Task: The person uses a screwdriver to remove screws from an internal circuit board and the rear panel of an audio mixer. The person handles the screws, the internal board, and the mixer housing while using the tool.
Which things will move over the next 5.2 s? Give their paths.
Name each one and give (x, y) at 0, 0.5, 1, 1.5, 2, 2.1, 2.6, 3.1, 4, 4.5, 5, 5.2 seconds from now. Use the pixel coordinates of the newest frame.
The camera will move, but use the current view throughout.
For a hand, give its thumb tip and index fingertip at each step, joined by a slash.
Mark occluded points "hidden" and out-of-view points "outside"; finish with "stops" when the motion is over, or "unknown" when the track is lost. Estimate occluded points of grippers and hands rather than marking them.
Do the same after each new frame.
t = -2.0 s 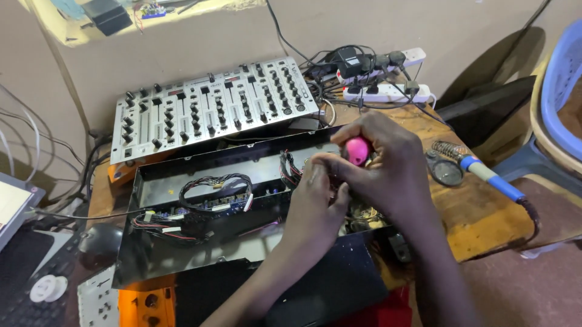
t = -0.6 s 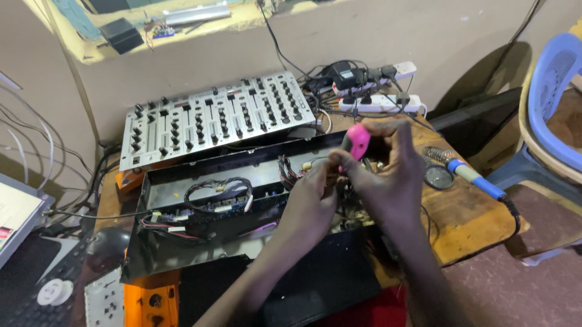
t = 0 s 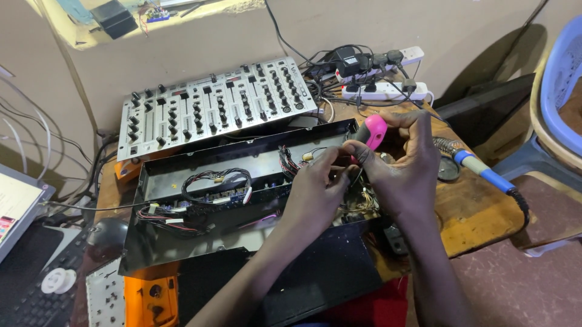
pink-handled screwdriver: (369, 134) (370, 135) (367, 140) (363, 139) (347, 142) (345, 138) (353, 129) (378, 130) (380, 134) (378, 134) (377, 135) (369, 132)
left hand: (350, 176)/(356, 154) (351, 173)/(355, 158) (350, 172)/(353, 162) (349, 181)/(348, 158) (357, 172)/(350, 149) (348, 174)/(349, 146) (359, 162)/(365, 142) (358, 174)/(370, 147) (363, 173)/(374, 149) (360, 173)/(372, 144) (366, 173)/(365, 154) (366, 165)/(371, 143)
right hand: (347, 143)/(387, 125) (345, 145)/(386, 126) (345, 150)/(383, 128) (334, 148)/(383, 125) (348, 148)/(342, 126) (340, 148)/(340, 126) (348, 143)/(342, 110) (354, 135)/(385, 117) (361, 136)/(390, 123) (361, 143)/(380, 120) (345, 137)/(390, 123) (370, 143)/(368, 121)

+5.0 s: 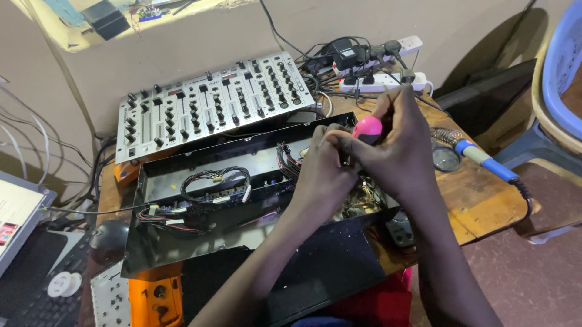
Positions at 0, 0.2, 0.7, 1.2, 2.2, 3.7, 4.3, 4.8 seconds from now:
pink-handled screwdriver: (366, 131) (357, 128) (363, 124) (368, 119) (265, 180) (250, 172) stops
black metal mixer housing: (258, 197) (258, 197) (258, 197) (258, 197) (242, 196) (236, 187) stops
blue circuit board with wires: (225, 196) (225, 196) (225, 196) (225, 196) (219, 205) (213, 197) stops
left hand: (358, 170)/(357, 150) (357, 162)/(362, 139) (350, 167)/(359, 144) (347, 167)/(360, 141) (191, 219)/(179, 177) (156, 216)/(147, 173) (162, 216)/(147, 171) (157, 212)/(151, 177)
right hand: (333, 135)/(380, 118) (358, 140)/(356, 117) (342, 136)/(374, 116) (340, 125)/(374, 106) (265, 206)/(245, 165) (259, 198)/(229, 159) (251, 199)/(230, 154) (248, 200)/(229, 154)

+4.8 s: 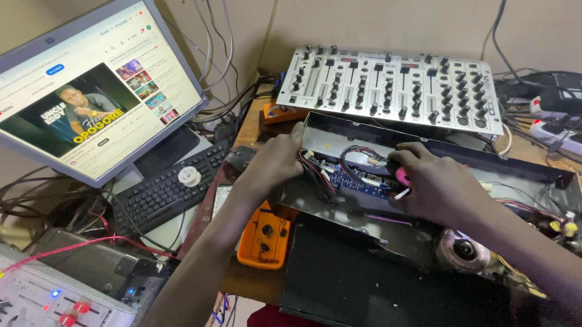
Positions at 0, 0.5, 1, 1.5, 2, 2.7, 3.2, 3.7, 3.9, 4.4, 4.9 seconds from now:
pink-handled screwdriver: (402, 175) (399, 173) (443, 150) (381, 174) (382, 174) (382, 175) (379, 176) stops
left hand: (294, 168)/(303, 135) (294, 161)/(301, 118) (295, 173)/(314, 123) (307, 180)/(310, 172) (324, 177)/(315, 175) (337, 205)/(331, 203) (334, 207)/(327, 211) (317, 209)/(317, 203) (314, 209)/(310, 207) (318, 204)/(319, 197) (354, 217)/(336, 201)
right hand: (389, 205)/(390, 150) (389, 202)/(388, 152) (429, 176)/(413, 148) (378, 191)/(374, 170) (385, 186)/(382, 174) (381, 188)/(385, 178) (378, 191)/(386, 183) (378, 190)/(386, 183) (380, 189)/(388, 182) (378, 190)/(386, 184) (380, 186)/(385, 179)

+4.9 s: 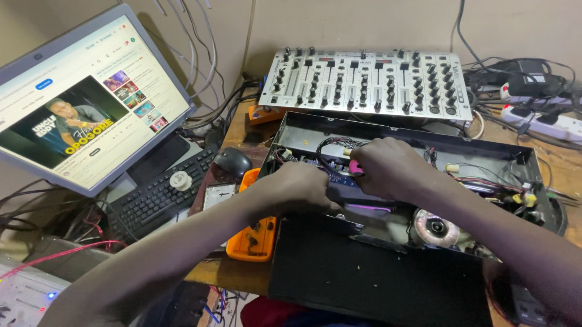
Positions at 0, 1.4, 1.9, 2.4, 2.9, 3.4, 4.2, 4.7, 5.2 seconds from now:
pink-handled screwdriver: (355, 167) (357, 167) (357, 166) (356, 172) (354, 169) (350, 169) (352, 164) (392, 127) (381, 157)
left hand: (336, 211)/(319, 197) (327, 198)/(319, 198) (324, 199)/(318, 193) (319, 220)/(326, 212) (274, 180)/(289, 125) (283, 163)/(290, 132) (286, 160)/(286, 134) (289, 158)/(287, 135) (293, 162)/(291, 133)
right hand: (358, 179)/(363, 172) (364, 180)/(370, 172) (366, 177)/(369, 172) (364, 182)/(369, 177) (360, 182)/(364, 174) (358, 184)/(362, 174) (355, 178)/(361, 168) (378, 158)/(381, 127) (386, 187)/(373, 133)

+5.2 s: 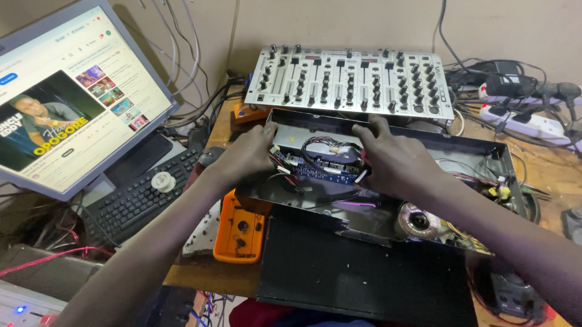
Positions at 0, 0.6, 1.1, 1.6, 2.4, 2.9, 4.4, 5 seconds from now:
pink-handled screwdriver: (364, 156) (368, 150) (366, 151) (367, 153) (425, 158) (532, 182) (535, 195) hidden
black metal mixer housing: (384, 183) (383, 183) (381, 181) (382, 182) (382, 189) (396, 189) (386, 192) (393, 194)
blue circuit board with wires: (327, 174) (327, 174) (326, 171) (328, 171) (374, 186) (374, 186) (391, 193) (384, 193)
left hand: (276, 161)/(274, 132) (277, 160)/(274, 137) (273, 150)/(277, 134) (277, 151)/(278, 133) (352, 222)/(345, 216) (348, 203)/(349, 205) (390, 208)/(407, 133) (370, 208)/(409, 135)
right hand: (369, 186)/(356, 133) (363, 184)/(365, 122) (361, 185)/(365, 122) (359, 185)/(361, 124) (417, 186)/(402, 162) (483, 204)/(479, 181) (524, 193)/(521, 189) (417, 199)/(416, 140)

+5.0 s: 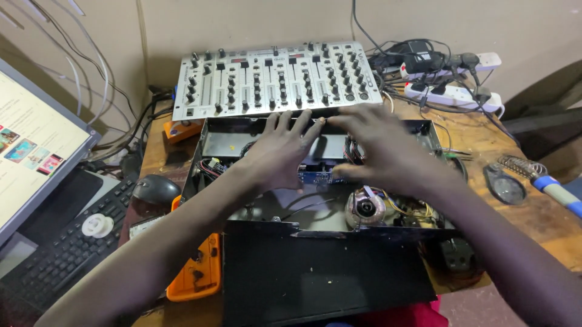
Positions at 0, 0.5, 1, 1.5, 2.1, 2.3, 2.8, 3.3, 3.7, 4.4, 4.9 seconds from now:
black metal mixer housing: (323, 176) (325, 177) (325, 176) (331, 175) (340, 169) (353, 170) (364, 173) (352, 184) (342, 194) (318, 204) (311, 208)
blue circuit board with wires: (314, 177) (311, 177) (308, 176) (300, 177) (284, 158) (287, 150) (300, 155) (277, 163) (270, 177) hidden hidden
left hand: (305, 195)/(325, 117) (301, 188)/(316, 131) (292, 184)/(307, 115) (276, 196)/(290, 113) (251, 154)/(265, 87) (249, 149)/(267, 80) (270, 143)/(264, 88) (259, 150)/(241, 115) (215, 175)/(225, 155) (191, 143)/(227, 126) (183, 151)/(225, 126)
right hand: (338, 177)/(327, 121) (328, 193)/(316, 113) (334, 192)/(320, 114) (331, 194)/(321, 116) (345, 168)/(324, 96) (349, 168)/(331, 91) (370, 141)/(359, 82) (322, 165)/(318, 121) (315, 184)/(312, 134) (296, 181)/(273, 135) (289, 170)/(276, 119)

